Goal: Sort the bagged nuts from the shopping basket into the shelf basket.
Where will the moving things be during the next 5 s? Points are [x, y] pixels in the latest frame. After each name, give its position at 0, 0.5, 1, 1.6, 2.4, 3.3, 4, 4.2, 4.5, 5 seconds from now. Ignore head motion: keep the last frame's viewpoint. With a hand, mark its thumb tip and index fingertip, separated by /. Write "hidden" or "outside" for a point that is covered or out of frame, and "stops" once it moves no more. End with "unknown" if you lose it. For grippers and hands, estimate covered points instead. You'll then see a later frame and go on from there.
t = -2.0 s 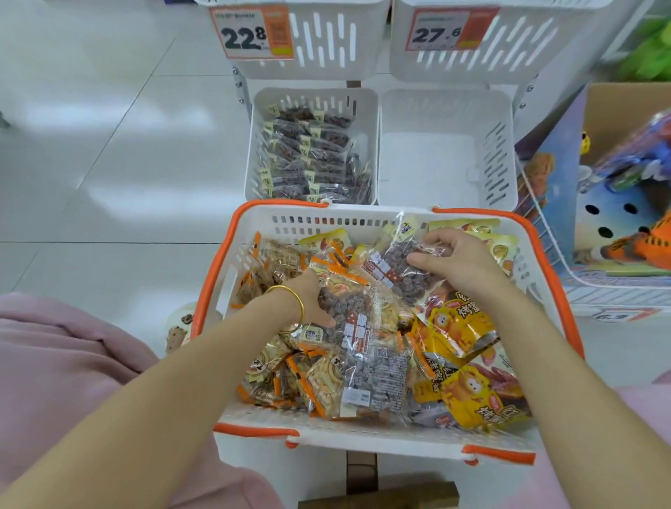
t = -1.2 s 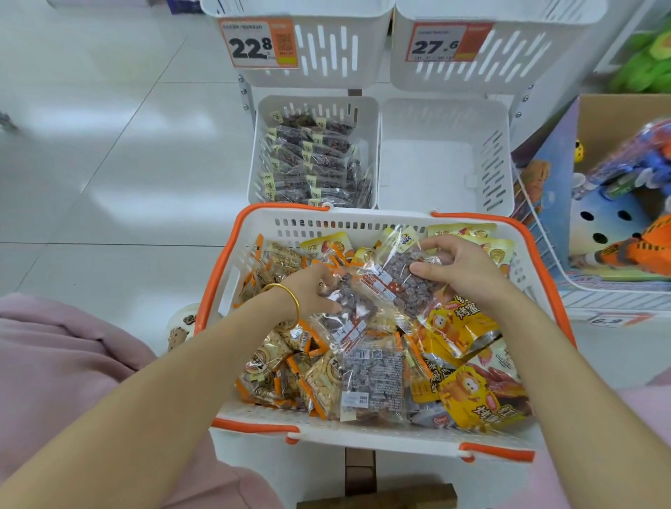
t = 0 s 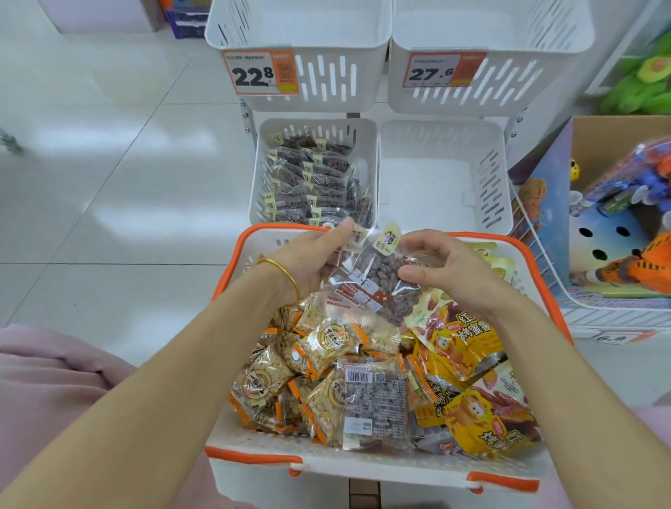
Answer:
clear bag of dark nuts: [384, 283] [380, 239] [383, 157] [370, 162] [398, 149] [361, 159] [356, 157] [356, 155] [361, 167] [361, 167]
clear bag of dark nuts: [349, 268] [368, 236] [376, 159] [367, 164] [393, 150] [360, 160] [354, 159] [355, 156] [359, 168] [359, 168]
left hand: [357, 218]/[357, 252] [375, 239]/[369, 199] [348, 173]/[342, 149] [340, 168]/[351, 144] [342, 187]/[367, 170] [330, 183]/[347, 165] [331, 177]/[336, 159] [331, 178]/[335, 160] [316, 190]/[324, 172] [325, 291]/[337, 277]
right hand: [400, 271]/[398, 243] [372, 247]/[367, 210] [373, 149]/[391, 142] [364, 157]/[375, 156] [391, 150]/[402, 133] [367, 158]/[366, 138] [341, 163]/[359, 155] [337, 174]/[354, 165] [364, 181]/[362, 177] [368, 408]/[376, 357]

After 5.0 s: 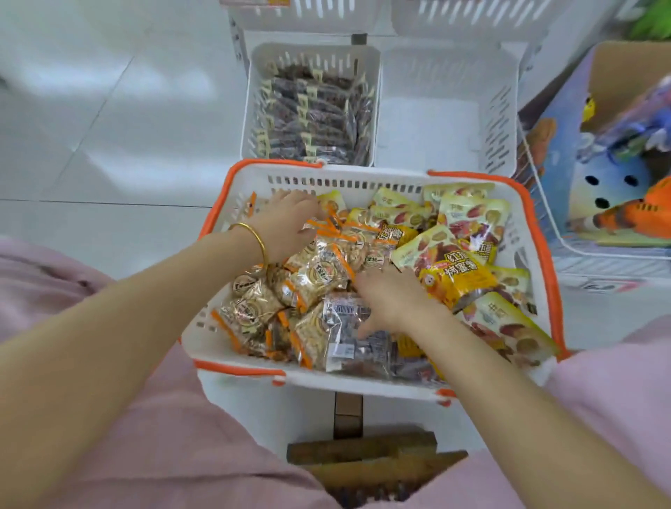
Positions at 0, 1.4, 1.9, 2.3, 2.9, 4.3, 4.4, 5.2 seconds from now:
clear bag of dark nuts with barcode: [354, 334] [345, 162] [343, 144] [345, 101] [341, 65] [342, 68] stops
left hand: [313, 224]/[326, 211] [319, 161]/[319, 154] [330, 151]/[326, 129] [328, 99]/[329, 70] [333, 97]/[326, 70] [323, 87]/[322, 58] [320, 92]/[318, 64] [331, 256]/[338, 225]
right hand: [351, 336]/[363, 292] [373, 147]/[365, 149] [373, 158]/[394, 123] [352, 105]/[351, 86] [363, 67]/[354, 54] [333, 87]/[343, 65] [337, 91]/[345, 70] [423, 258]/[407, 242]

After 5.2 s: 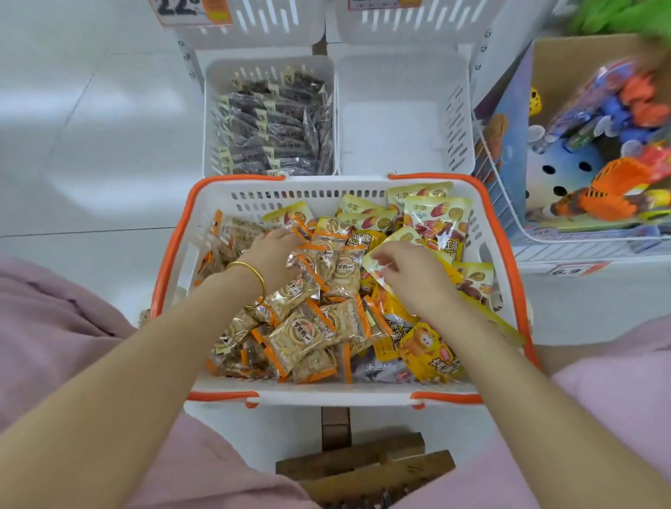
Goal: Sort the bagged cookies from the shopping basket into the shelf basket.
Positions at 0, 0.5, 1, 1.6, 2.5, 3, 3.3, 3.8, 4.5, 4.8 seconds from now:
orange-edged cookie packet: [323, 255] [314, 257] [300, 238] [298, 173] outside outside hidden hidden hidden hidden
orange-edged cookie packet: [347, 268] [344, 276] [334, 237] [300, 169] outside outside hidden hidden hidden hidden
orange-edged cookie packet: hidden hidden hidden hidden hidden hidden [300, 271] [300, 271] [309, 269] [281, 199]
left hand: [300, 268]/[305, 235] [304, 279]/[292, 254] [293, 213]/[298, 226] [313, 172]/[302, 144] outside [159, 4]/outside [163, 45]/outside [250, 235]/[259, 214] [272, 234]/[279, 210] [292, 221]/[277, 204]
right hand: [388, 263]/[372, 248] [351, 266]/[358, 252] [338, 216]/[337, 217] [298, 130]/[305, 120] outside outside outside [299, 281]/[313, 236] [308, 265]/[325, 246] [277, 194]/[294, 180]

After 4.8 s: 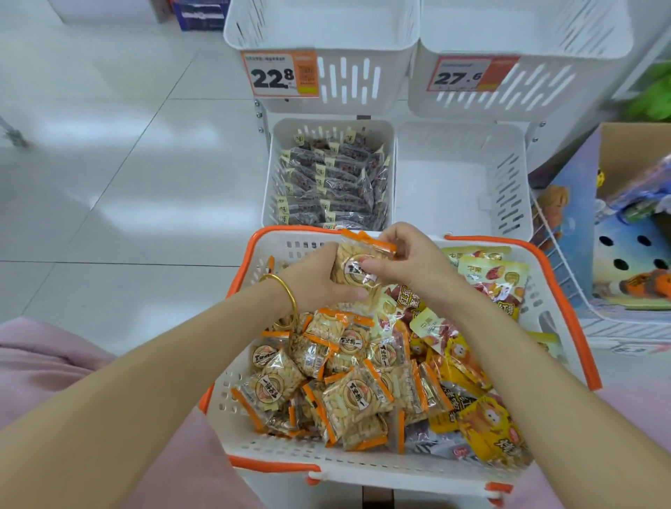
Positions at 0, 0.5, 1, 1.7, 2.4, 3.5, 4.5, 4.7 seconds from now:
orange-edged cookie packet: [361, 267] [349, 236] outside [264, 48] [260, 37] stops
orange-edged cookie packet: hidden hidden hidden hidden hidden [360, 272] [341, 114] outside
left hand: [369, 289]/[353, 269] [346, 261]/[358, 234] [281, 53]/outside [271, 81]/[234, 7] [281, 143]/[271, 92] [335, 271]/[331, 233] [354, 142]/[343, 118] [301, 48]/outside
right hand: [359, 262]/[374, 248] [387, 208]/[372, 212] outside [266, 49]/[266, 41] [329, 93]/[303, 70] [365, 255]/[362, 246] [352, 102]/[348, 88] outside

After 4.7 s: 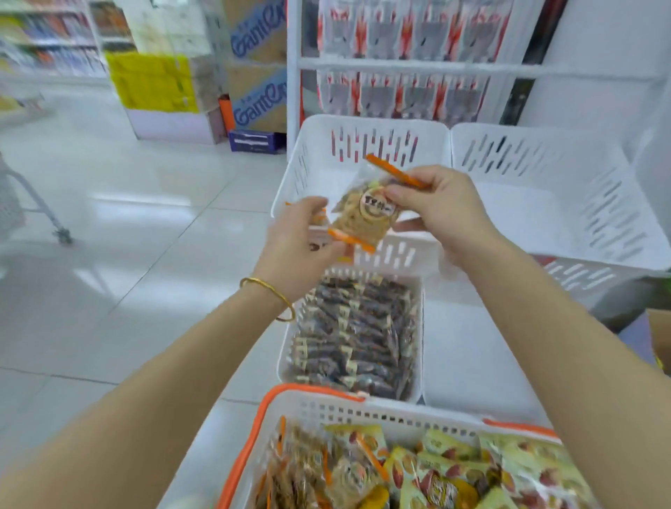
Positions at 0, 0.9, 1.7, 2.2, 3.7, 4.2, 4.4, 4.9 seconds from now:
orange-edged cookie packet: [369, 207] [311, 217] stops
orange-edged cookie packet: hidden hidden outside outside [373, 185] [341, 222] stops
left hand: [344, 243]/[327, 199] [321, 258]/[307, 203] outside/[334, 464] outside/[360, 461] [329, 260]/[322, 216] [318, 268]/[317, 213] [299, 289]/[306, 246] outside/[320, 471]
right hand: [384, 193]/[386, 186] [355, 204]/[352, 214] [366, 477]/[376, 463] outside [385, 166]/[378, 158] [337, 212]/[343, 216] [374, 198]/[361, 187] outside

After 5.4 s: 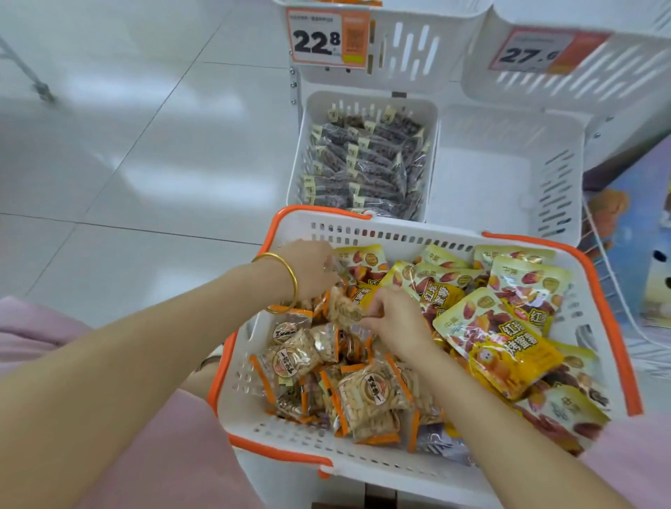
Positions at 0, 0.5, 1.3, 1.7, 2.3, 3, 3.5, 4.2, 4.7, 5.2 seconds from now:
orange-edged cookie packet: [345, 309] [379, 267] [410, 236] [409, 98] outside outside stops
orange-edged cookie packet: hidden hidden hidden hidden hidden hidden hidden [343, 235] [392, 192] [396, 62]
left hand: [338, 267]/[329, 263] [387, 248]/[398, 257] [426, 247]/[407, 227] [407, 128]/[407, 92] [333, 21]/outside [320, 205]/[314, 160] [310, 229]/[303, 189] [337, 219]/[321, 178] [393, 226]/[379, 181] [401, 95]/[390, 57]
right hand: [361, 320]/[373, 320] [371, 287]/[375, 243] [420, 202]/[428, 196] [422, 76]/[412, 68] outside [356, 210]/[333, 194] [313, 265]/[317, 255] [369, 222]/[364, 207] [406, 191]/[410, 165] [403, 58]/[407, 3]

